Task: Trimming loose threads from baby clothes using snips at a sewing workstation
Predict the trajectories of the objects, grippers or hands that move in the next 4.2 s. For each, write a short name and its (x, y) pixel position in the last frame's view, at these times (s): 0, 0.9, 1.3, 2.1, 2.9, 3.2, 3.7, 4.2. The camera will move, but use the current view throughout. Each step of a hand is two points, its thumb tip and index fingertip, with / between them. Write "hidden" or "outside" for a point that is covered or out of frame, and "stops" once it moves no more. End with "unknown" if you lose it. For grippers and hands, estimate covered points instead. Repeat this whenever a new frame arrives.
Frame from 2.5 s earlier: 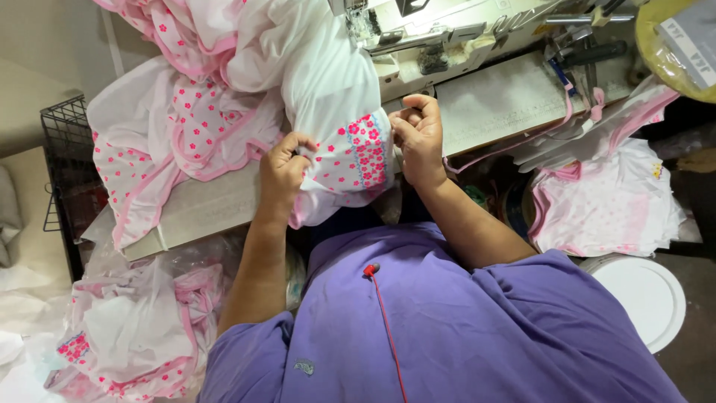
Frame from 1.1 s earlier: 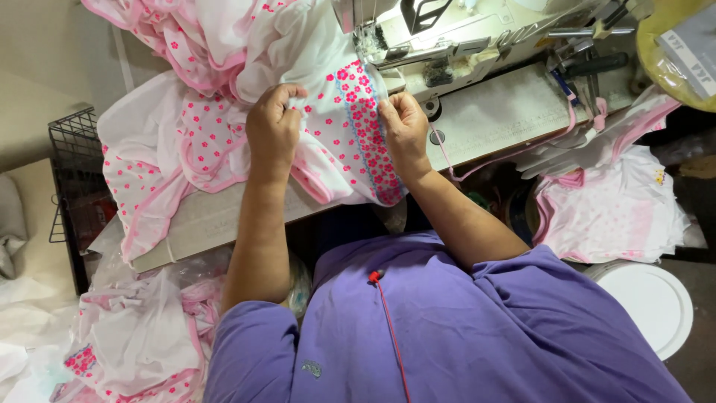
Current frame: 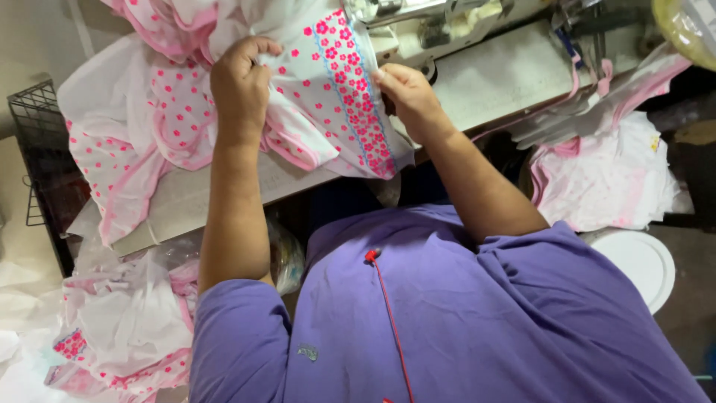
white baby garment with pink floral band: (319, 78) (333, 75) (345, 84) (337, 58) (312, 38) (306, 35) (296, 41) (295, 42)
black thread snips: (568, 45) (568, 45) (568, 45) (568, 45) (554, 57) (429, 46) (381, 36) (381, 37)
left hand: (259, 75)/(276, 50) (322, 14)/outside (328, 45)/(324, 1) (361, 138)/(356, 136) (367, 85)/(362, 45) (361, 82)/(358, 62) (361, 79)/(360, 55) (358, 78)/(359, 55)
right hand: (374, 73)/(391, 94) (370, 97)/(386, 110) (400, 99)/(385, 106) (510, 105)/(508, 112) (575, 70)/(569, 63) (440, 57)/(431, 39) (398, 40)/(397, 34) (396, 40)/(400, 36)

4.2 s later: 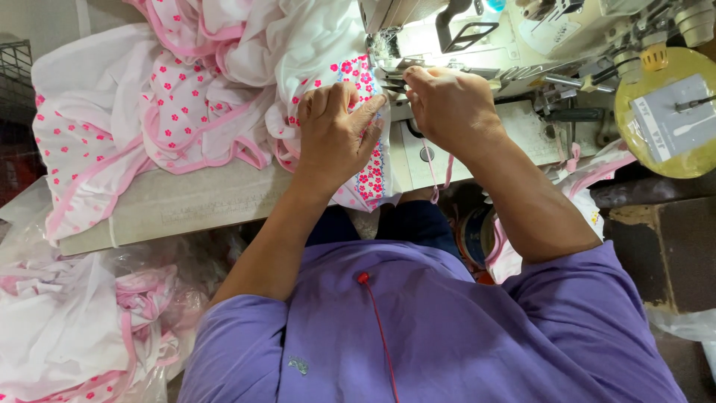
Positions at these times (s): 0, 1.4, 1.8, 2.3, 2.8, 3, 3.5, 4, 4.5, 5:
black thread snips: (398, 83) (428, 114) (397, 142) (409, 98) (396, 89) stops
left hand: (379, 117)/(383, 97) (372, 137)/(377, 115) (375, 138)/(361, 151) (366, 119)/(353, 139) (369, 120)/(349, 140) stops
right hand: (412, 89)/(417, 86) (405, 120)/(423, 110) (372, 157)/(376, 157) (407, 106)/(412, 90) (398, 99)/(406, 85) (398, 99)/(407, 85) (398, 97)/(404, 81) stops

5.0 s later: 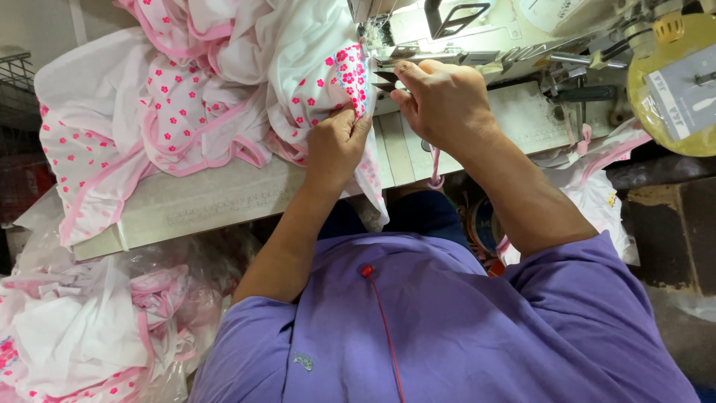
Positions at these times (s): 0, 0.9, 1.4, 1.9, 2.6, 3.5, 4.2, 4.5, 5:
white baby garment with pink floral band: (319, 74) (320, 70) (319, 67) (319, 70) (326, 94) (342, 113) stops
black thread snips: (392, 82) (386, 82) (394, 87) (412, 67) (407, 157) (412, 201) (433, 196) (426, 184) (452, 190)
left hand: (365, 117)/(345, 138) (369, 114)/(347, 135) (370, 115)/(363, 126) (367, 119)/(340, 138) (381, 158)/(378, 167) (394, 196)/(389, 200) (395, 197)/(381, 200) (396, 198)/(382, 200) (388, 197)/(384, 202)
right hand: (395, 91)/(400, 74) (385, 92)/(394, 78) (388, 98)/(398, 82) (392, 79)/(407, 70) (386, 160)/(391, 155) (393, 214)/(395, 212) (414, 196)/(417, 186) (410, 181)/(408, 182) (430, 185)/(428, 179)

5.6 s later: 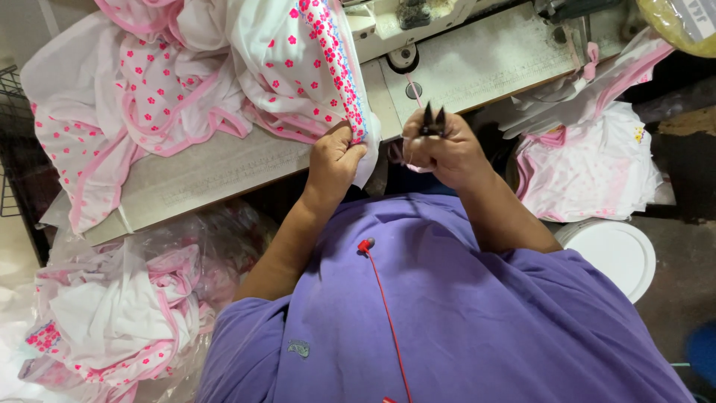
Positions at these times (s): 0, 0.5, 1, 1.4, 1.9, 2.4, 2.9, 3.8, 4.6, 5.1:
black thread snips: (433, 124) (391, 122) (386, 124) (386, 123) (385, 123) (426, 115) (379, 120) (398, 113) (380, 119) (378, 120)
right hand: (407, 142)/(407, 141) (387, 131)/(385, 111) (386, 131)/(384, 113) (385, 130)/(383, 112) (378, 131)/(373, 113) (405, 119)/(401, 98) (372, 128)/(380, 118) (389, 123)/(387, 105) (376, 127)/(373, 107) (372, 129)/(369, 111)

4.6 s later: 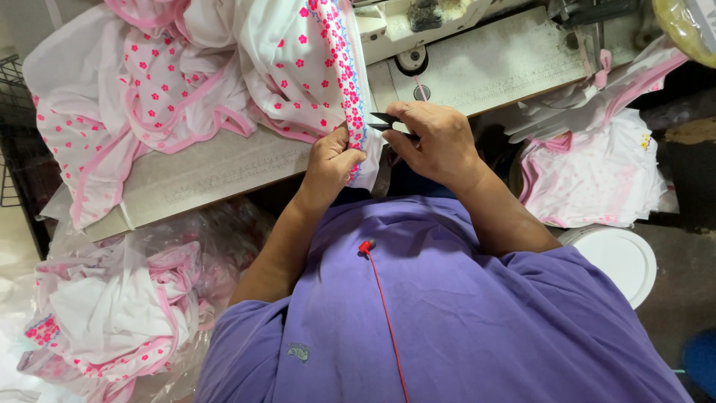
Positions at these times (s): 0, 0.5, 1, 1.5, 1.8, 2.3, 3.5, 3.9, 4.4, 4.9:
white baby garment with pink floral band: (308, 67) (305, 63) (306, 67) (305, 66) (305, 67) (306, 64) (302, 61) stops
black thread snips: (388, 122) (386, 123) (408, 115) (376, 121) (401, 117) (477, 12) (408, 54) (364, 20) (363, 20) (356, 12)
left hand: (360, 157)/(365, 147) (362, 153)/(364, 143) (361, 154)/(364, 147) (359, 145)/(357, 147) (354, 149)/(355, 148) (360, 155)/(356, 155) (355, 155)/(341, 157) (354, 160)/(338, 159) stops
right hand: (384, 130)/(382, 110) (380, 132)/(377, 114) (406, 118)/(396, 102) (369, 129)/(377, 122) (386, 131)/(387, 132) (446, 59)/(451, 49) (393, 63)/(400, 39) (375, 35)/(373, 13) (372, 35)/(370, 10) (366, 26)/(364, 14)

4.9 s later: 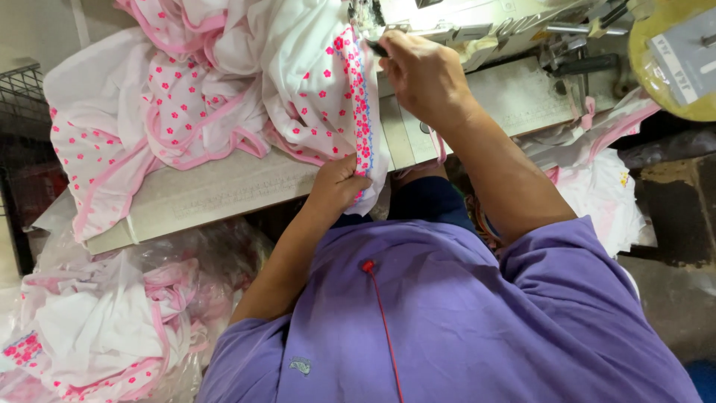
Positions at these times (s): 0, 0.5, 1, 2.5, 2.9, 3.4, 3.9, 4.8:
white baby garment with pink floral band: (320, 87) (321, 93) (320, 94) (327, 91) (327, 89) (338, 88) (333, 91) (331, 87)
black thread snips: (380, 49) (397, 158) (396, 157) (412, 155) (421, 128) (644, 119) (490, 86) (406, 138)
left hand: (367, 184)/(350, 182) (366, 183)/(368, 178) (364, 183)/(368, 176) (367, 174)/(365, 178) (369, 169)/(369, 171) (374, 161)/(371, 160) (379, 182)/(383, 181) (381, 183)/(379, 182)
right hand: (388, 62)/(388, 52) (394, 170)/(393, 149) (393, 169)/(392, 148) (391, 162)/(397, 165) (401, 142)/(405, 143) (592, 106)/(598, 112) (455, 93)/(457, 98) (388, 149)/(390, 145)

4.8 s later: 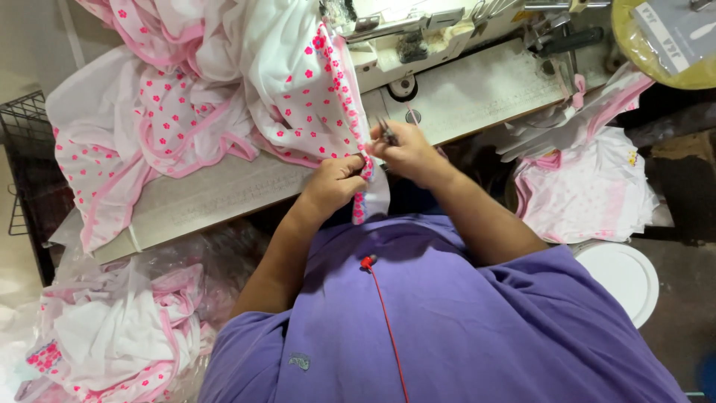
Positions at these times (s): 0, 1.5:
black thread snips: (387, 133) (375, 119)
left hand: (365, 180)/(364, 179) (350, 139)/(345, 144)
right hand: (370, 145)/(373, 142) (374, 128)/(370, 108)

